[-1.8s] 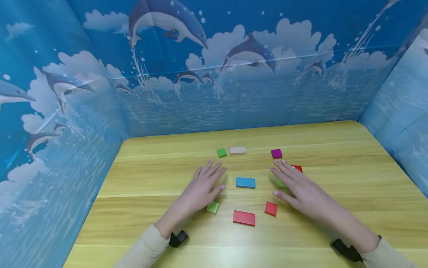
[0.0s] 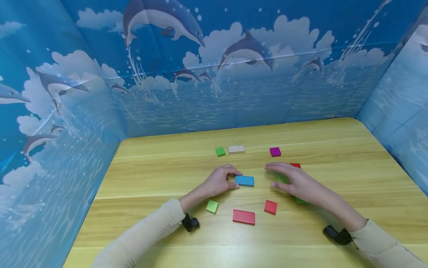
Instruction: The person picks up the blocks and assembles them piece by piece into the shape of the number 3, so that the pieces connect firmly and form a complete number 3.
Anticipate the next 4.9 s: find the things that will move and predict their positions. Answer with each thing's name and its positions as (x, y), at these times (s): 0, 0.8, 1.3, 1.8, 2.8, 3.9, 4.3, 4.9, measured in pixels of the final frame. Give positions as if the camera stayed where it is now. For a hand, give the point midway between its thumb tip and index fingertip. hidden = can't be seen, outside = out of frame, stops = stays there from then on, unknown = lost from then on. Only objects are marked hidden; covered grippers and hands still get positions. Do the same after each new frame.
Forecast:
lime green square block: (282, 179) (282, 179) (282, 179) (282, 179) (263, 178) (251, 177) stops
right hand: (275, 177) (280, 176) (287, 180) (288, 181) (269, 179) (258, 178) (257, 178) (266, 176)

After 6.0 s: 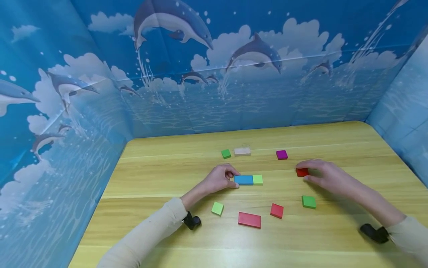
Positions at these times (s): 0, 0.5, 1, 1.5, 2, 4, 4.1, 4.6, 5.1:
dark red square block: (302, 172) (296, 171) (288, 170) (279, 170) (269, 169) (256, 170) stops
right hand: (307, 174) (303, 173) (294, 171) (285, 171) (275, 169) (262, 168) (262, 168) (262, 169) (266, 169)

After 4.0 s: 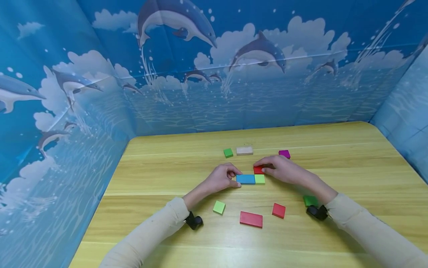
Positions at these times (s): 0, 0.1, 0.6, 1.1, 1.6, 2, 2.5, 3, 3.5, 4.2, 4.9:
green square block: (310, 201) (310, 201) (310, 201) (310, 201) (310, 201) (310, 201) (310, 201) (311, 202) (310, 202) (296, 199) (279, 195)
right hand: (265, 168) (265, 168) (264, 168) (269, 169) (282, 181) (296, 191) (309, 198) (317, 204) (316, 204) (302, 200) (286, 196)

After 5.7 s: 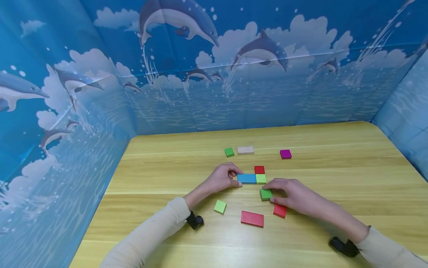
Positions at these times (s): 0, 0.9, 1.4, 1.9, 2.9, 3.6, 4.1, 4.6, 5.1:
green square block: (266, 194) (264, 191) (263, 191) (263, 190) stops
right hand: (272, 194) (270, 193) (271, 192) (271, 190) (270, 188) (270, 187) (276, 189) (284, 201) (287, 211)

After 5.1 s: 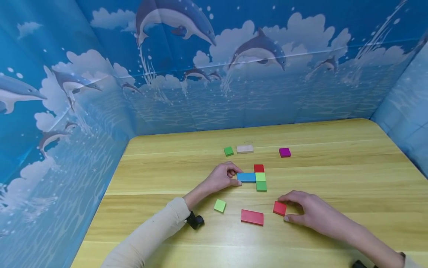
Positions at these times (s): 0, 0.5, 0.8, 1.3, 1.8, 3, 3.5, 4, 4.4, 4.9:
red square block: (280, 208) (279, 207) (277, 206) (272, 204) (264, 200) (261, 199) stops
right hand: (286, 210) (287, 208) (284, 208) (279, 205) (272, 202) (269, 198) (269, 197) (269, 196) (269, 186) (265, 181)

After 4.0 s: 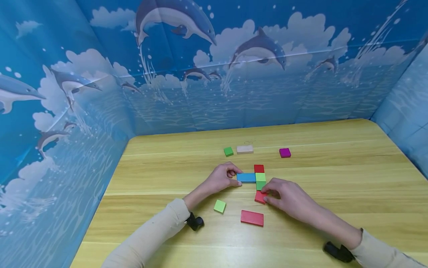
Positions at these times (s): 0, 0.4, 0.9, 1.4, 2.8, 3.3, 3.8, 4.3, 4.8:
left hand: (249, 179) (249, 179) (249, 179) (249, 179) (249, 177) (247, 174) (245, 180) (255, 202) (256, 214)
right hand: (269, 197) (270, 186) (266, 181) stops

